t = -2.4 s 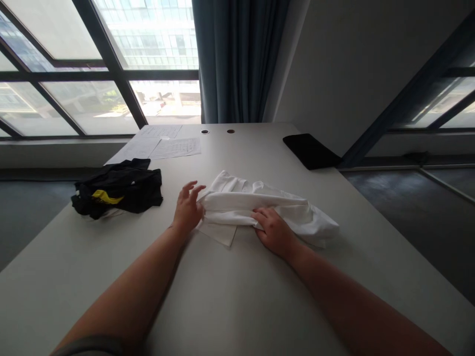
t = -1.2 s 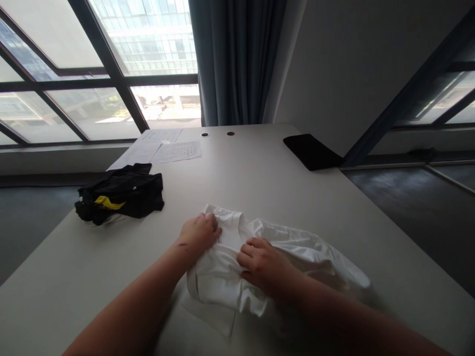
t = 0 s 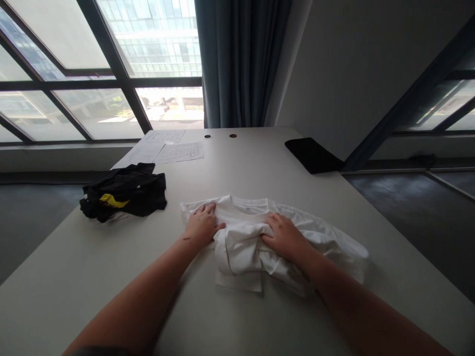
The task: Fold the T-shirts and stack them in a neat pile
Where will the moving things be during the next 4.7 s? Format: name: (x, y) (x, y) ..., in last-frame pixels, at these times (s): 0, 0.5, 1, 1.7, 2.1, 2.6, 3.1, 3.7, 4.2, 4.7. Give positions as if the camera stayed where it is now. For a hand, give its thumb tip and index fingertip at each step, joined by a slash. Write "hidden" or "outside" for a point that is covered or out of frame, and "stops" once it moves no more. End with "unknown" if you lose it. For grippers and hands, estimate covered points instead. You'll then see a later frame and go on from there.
white T-shirt: (260, 239) (268, 223) (266, 223) (268, 213) stops
left hand: (224, 224)/(215, 226) (217, 217)/(205, 230) (208, 233)/(212, 232) (203, 205)/(207, 200) (203, 217)/(197, 214) (167, 206)/(173, 207) (195, 203)/(191, 196) (195, 205)/(189, 197) (178, 198)/(178, 195) (175, 198)/(177, 194)
right hand: (264, 233)/(262, 226) (277, 215)/(277, 206) (278, 214)/(279, 201) (287, 208)/(288, 199) (286, 208)/(287, 201) (286, 208)/(285, 202) (286, 208)/(285, 201) (295, 211)/(297, 205) (346, 219)/(354, 219) (372, 215)/(375, 213)

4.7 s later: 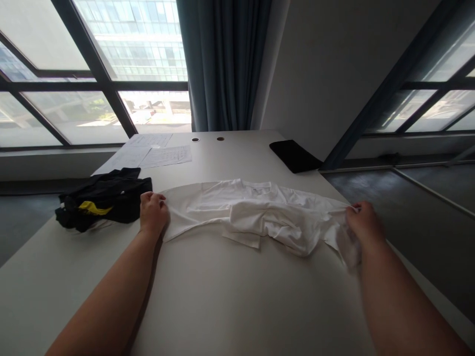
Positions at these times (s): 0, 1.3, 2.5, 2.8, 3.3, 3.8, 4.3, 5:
white T-shirt: (256, 214) (254, 211) (245, 197) (245, 198) (247, 204) (248, 232) (242, 233) (257, 252)
left hand: (163, 203)/(165, 198) (197, 212)/(200, 204) (210, 212)/(211, 206) (227, 220)/(231, 218) (201, 200)/(207, 200) (208, 240)/(205, 252) (207, 231)/(216, 213) (181, 214)/(186, 202)

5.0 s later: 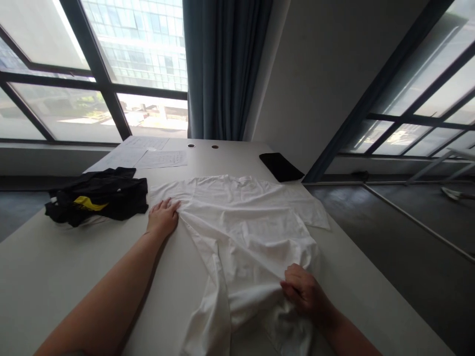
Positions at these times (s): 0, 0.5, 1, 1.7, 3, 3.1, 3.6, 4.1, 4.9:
white T-shirt: (245, 247) (249, 250) (244, 254) (242, 282) (236, 246) (235, 246) (236, 244) (233, 243) (232, 241)
left hand: (176, 213)/(181, 202) (201, 280)/(226, 275) (180, 294)/(195, 291) (168, 299)/(175, 298) (177, 208)/(176, 200) (174, 205)/(174, 201) (171, 209)/(160, 203) (172, 204)/(166, 198) (199, 221)/(198, 210)
right hand: (280, 280)/(292, 296) (287, 331)/(287, 321) (297, 321)/(291, 320) (302, 296)/(297, 289) (248, 203)/(252, 195) (249, 205)/(252, 196) (249, 207)/(252, 198) (246, 201)/(251, 193) (239, 197)/(243, 190)

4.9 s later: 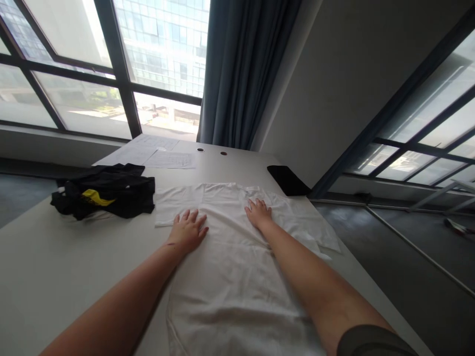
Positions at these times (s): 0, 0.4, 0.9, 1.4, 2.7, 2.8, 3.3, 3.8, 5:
white T-shirt: (236, 253) (232, 250) (241, 258) (249, 269) (256, 259) (255, 259) (253, 258) (250, 260) (244, 256)
left hand: (206, 228)/(205, 216) (204, 226)/(204, 216) (219, 251)/(223, 236) (205, 270)/(212, 250) (225, 225)/(227, 217) stops
right hand: (247, 207)/(250, 200) (240, 197)/(245, 192) (268, 252)/(264, 237) (287, 301)/(281, 275) (325, 231)/(329, 233) (326, 231)/(328, 232) (319, 224)/(322, 221) unknown

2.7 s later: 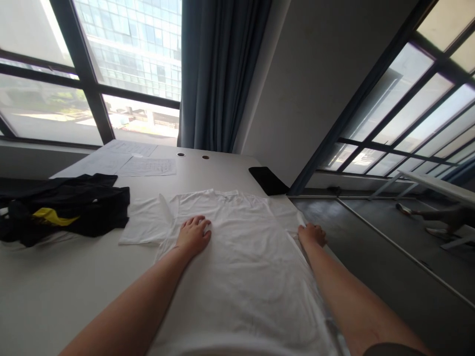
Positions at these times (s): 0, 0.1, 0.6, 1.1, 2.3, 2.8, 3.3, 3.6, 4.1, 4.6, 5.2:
white T-shirt: (241, 262) (241, 262) (239, 261) (235, 265) (230, 261) (229, 258) (227, 252) (227, 254) (222, 254) (221, 255) (230, 253)
left hand: (208, 232)/(210, 223) (208, 232)/(210, 223) (208, 233)/(210, 224) (209, 233)/(210, 224) (209, 234)/(211, 224) (212, 229)/(213, 217) (208, 224)/(208, 213) (197, 229)/(193, 216) (134, 238)/(131, 228) (142, 223)/(141, 215) (202, 223)/(204, 212)
right hand: (303, 226)/(307, 228) (303, 226)/(306, 227) (298, 220)/(300, 218) unknown

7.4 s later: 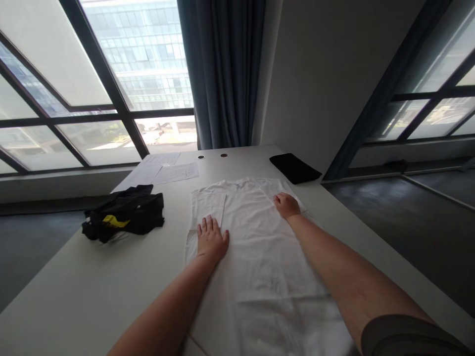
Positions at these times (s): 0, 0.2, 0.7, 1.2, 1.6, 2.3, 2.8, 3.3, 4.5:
white T-shirt: (256, 253) (255, 251) (253, 256) (244, 250) (240, 239) (243, 252) (242, 251) (236, 246) (243, 246)
left hand: (226, 232)/(217, 218) (220, 232)/(211, 219) (224, 231)/(220, 218) (216, 220)/(213, 209) (207, 212)/(206, 204) (172, 334)/outside (193, 319)/(192, 308) (247, 331)/(247, 296) (164, 342)/(161, 312)
right hand: (275, 197)/(274, 201) (273, 212)/(270, 205) (275, 225)/(273, 212) (263, 216)/(263, 205) (258, 207)/(258, 200) (269, 292)/(258, 267) (279, 293)/(270, 268) (298, 292)/(298, 266) (309, 284)/(313, 263)

